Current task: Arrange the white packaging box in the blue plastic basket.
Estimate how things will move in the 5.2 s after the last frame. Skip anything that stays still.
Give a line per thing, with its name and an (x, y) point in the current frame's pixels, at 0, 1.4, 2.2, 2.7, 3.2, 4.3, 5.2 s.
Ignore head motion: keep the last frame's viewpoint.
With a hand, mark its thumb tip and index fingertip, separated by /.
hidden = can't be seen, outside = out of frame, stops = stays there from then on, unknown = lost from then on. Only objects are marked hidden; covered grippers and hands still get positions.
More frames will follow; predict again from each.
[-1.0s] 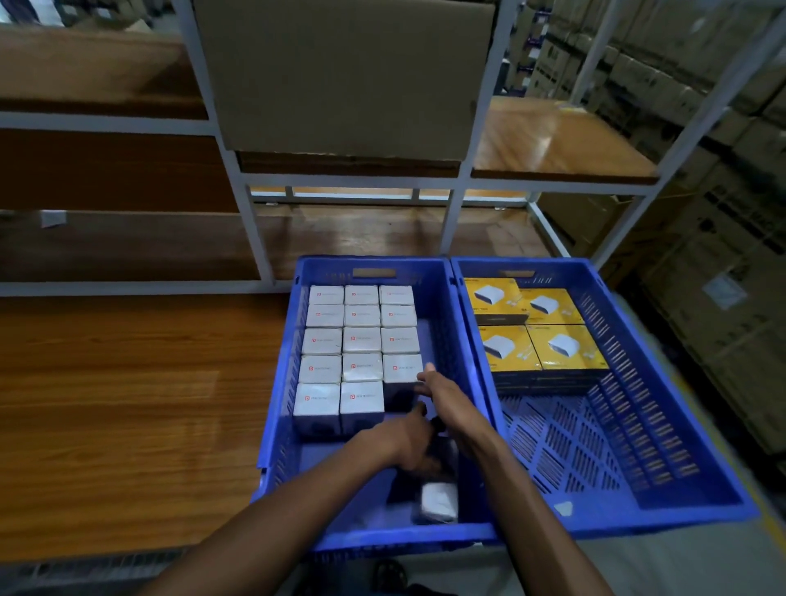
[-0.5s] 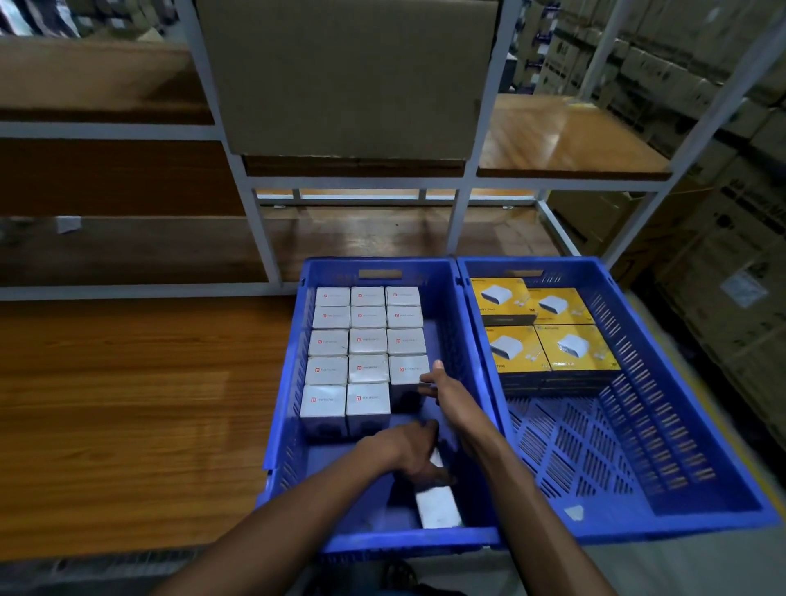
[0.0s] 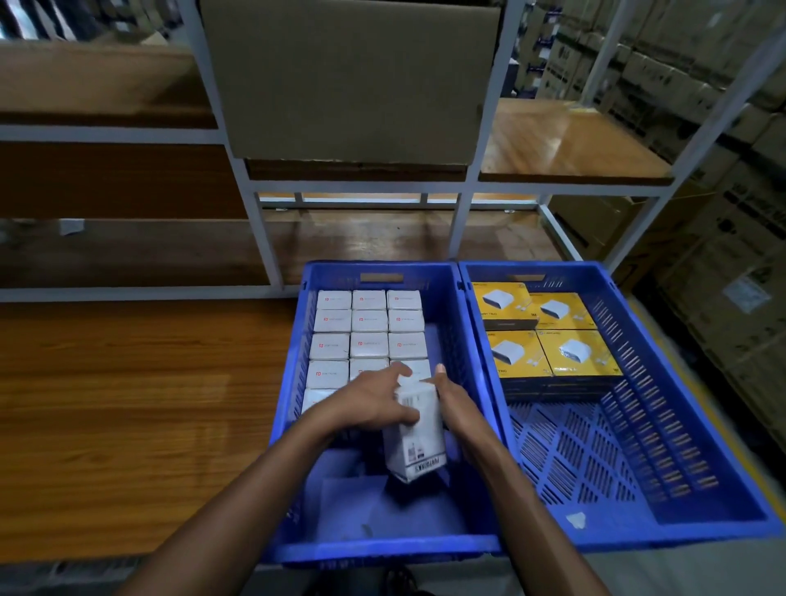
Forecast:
small white packaging box: (415, 431) (430, 403) (413, 405) stops
left hand: (413, 415)/(412, 374) (423, 411)/(421, 364) (395, 425)/(396, 395) (396, 426)/(396, 394) (393, 426)/(395, 395) (392, 426)/(396, 393) (412, 428)/(408, 399)
right hand: (438, 363)/(411, 386) (430, 381)/(442, 347) (422, 408)/(428, 383) (416, 347)/(433, 340) (414, 339)/(410, 331) (407, 316)/(404, 311) (473, 395)/(470, 376)

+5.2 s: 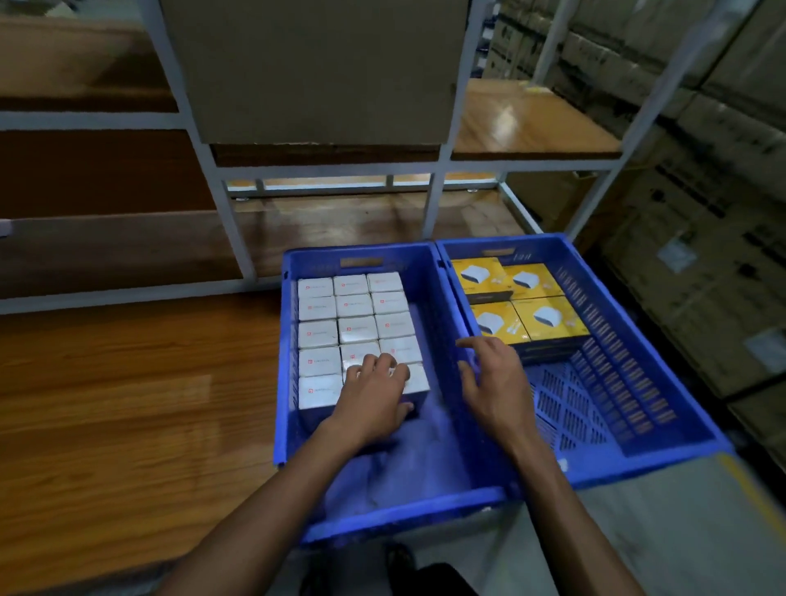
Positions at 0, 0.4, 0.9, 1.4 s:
left hand: (410, 402)/(403, 375) (520, 462)/(485, 450) (529, 494)/(491, 461) (532, 509)/(494, 455)
right hand: (467, 363)/(462, 346) (524, 424)/(513, 399) (534, 461)/(528, 414) (578, 475)/(572, 432)

